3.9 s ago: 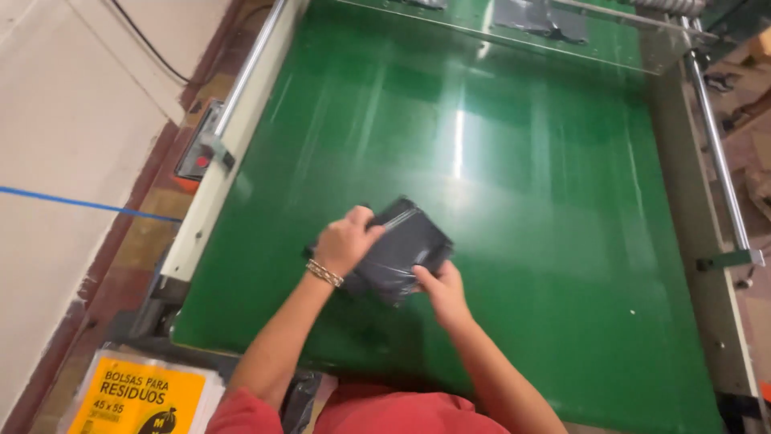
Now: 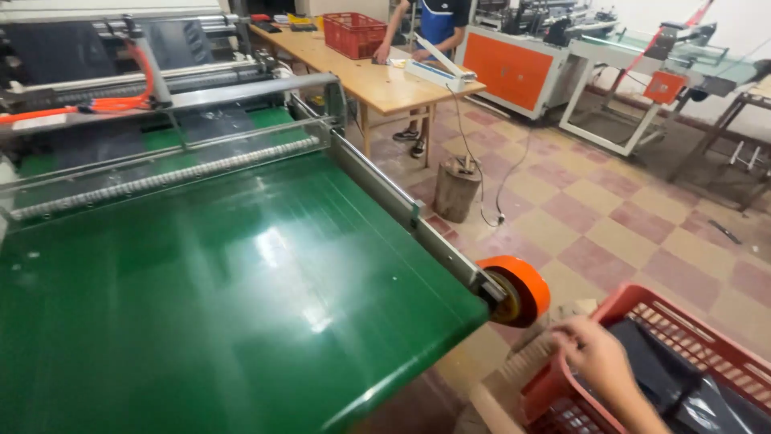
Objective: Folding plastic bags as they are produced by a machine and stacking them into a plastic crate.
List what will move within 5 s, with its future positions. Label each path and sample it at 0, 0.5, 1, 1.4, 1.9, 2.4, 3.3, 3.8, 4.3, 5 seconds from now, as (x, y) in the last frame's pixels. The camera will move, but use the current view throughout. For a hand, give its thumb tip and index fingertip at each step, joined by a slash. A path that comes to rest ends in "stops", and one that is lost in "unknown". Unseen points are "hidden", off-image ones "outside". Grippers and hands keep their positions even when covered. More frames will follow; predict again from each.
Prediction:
black plastic bag: hidden (51, 175) (51, 175) (51, 175) (44, 399) (50, 393) (128, 376) (117, 369) (75, 385) (85, 390)
right hand: (559, 340)/(554, 330) (260, 412)/(265, 388) (234, 397)/(239, 380) (206, 368)/(214, 358) (186, 397)/(194, 407) (191, 427)/(184, 410) (188, 314)/(199, 313) (161, 313)/(170, 299) (178, 358)/(156, 361) (89, 401)/(87, 369)

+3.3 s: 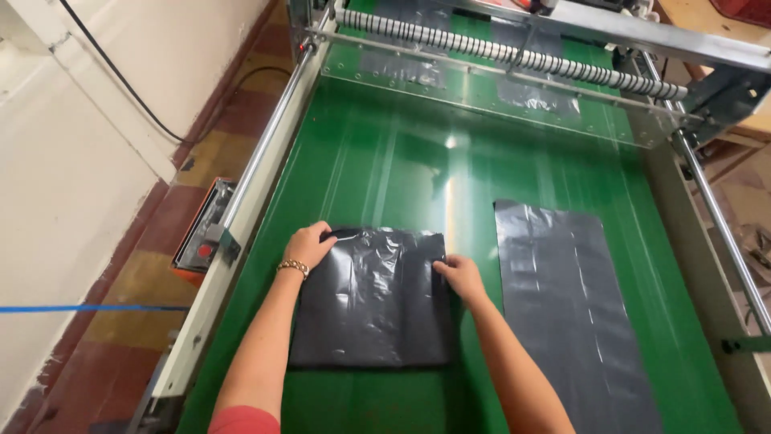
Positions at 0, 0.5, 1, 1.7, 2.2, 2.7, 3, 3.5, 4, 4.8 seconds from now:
black plastic bag: (373, 298) (374, 291) (365, 318) (371, 331) (366, 333) (393, 350) (396, 346) (366, 347) stops
black plastic bag: (569, 316) (569, 316) (569, 316) (569, 316) (569, 316) (569, 316) (569, 316) (538, 327) (549, 319) (499, 330)
left hand: (334, 239)/(331, 233) (347, 241)/(333, 231) (278, 271)/(325, 277) (382, 322)/(375, 290) (321, 372)/(323, 342) (357, 311)/(373, 337) (375, 333)/(358, 336) outside outside (504, 273)/(483, 261)
right hand: (433, 265)/(439, 268) (414, 247)/(422, 234) (436, 340)/(422, 333) (375, 352)/(379, 309) (405, 342)/(427, 303) (408, 386)/(396, 377) (420, 363)/(407, 368) outside outside/(709, 420) (593, 306)/(600, 302)

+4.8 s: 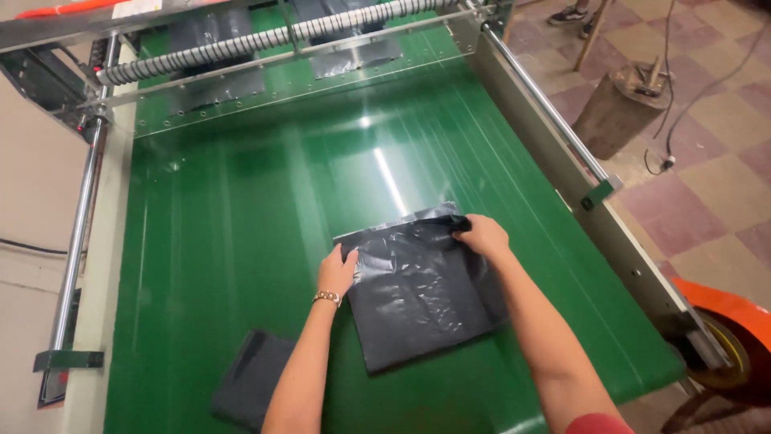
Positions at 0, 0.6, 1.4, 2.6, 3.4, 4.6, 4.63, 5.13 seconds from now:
black plastic bag: (422, 287) (421, 289) (427, 313) (418, 303) (420, 297) (464, 312) (465, 311) (478, 313)
left hand: (355, 250)/(340, 246) (363, 255)/(341, 238) (317, 292)/(365, 288) (341, 266)/(380, 273) (359, 290)/(348, 276) (439, 296)/(422, 291) (441, 296)/(424, 290) (437, 323)/(430, 318)
right hand: (453, 237)/(463, 228) (434, 227)/(442, 213) (479, 267)/(472, 260) (481, 309)/(472, 304) (464, 327)/(455, 327) (479, 322)/(469, 327) (480, 322)/(469, 326) (474, 344)/(478, 330)

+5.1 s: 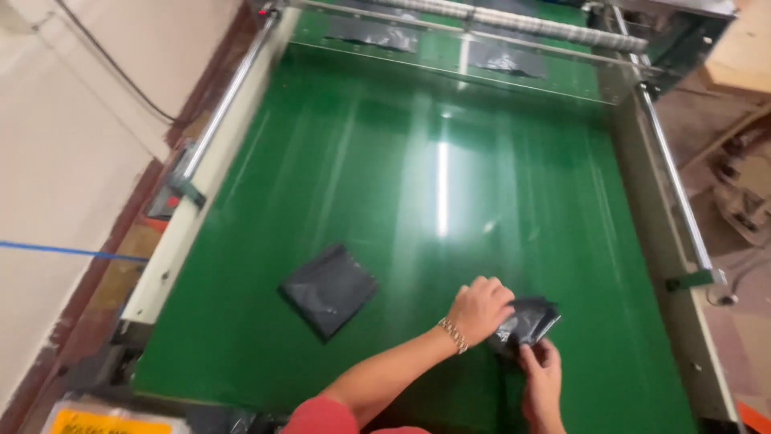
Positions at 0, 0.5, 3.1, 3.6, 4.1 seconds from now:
black plastic bag: (328, 289) (327, 284) outside outside outside
black plastic bag: (524, 323) (332, 275) outside outside outside
left hand: (510, 304)/(503, 298) (316, 251)/(309, 244) unknown
right hand: (524, 341)/(530, 333) (341, 287)/(353, 280) outside outside outside

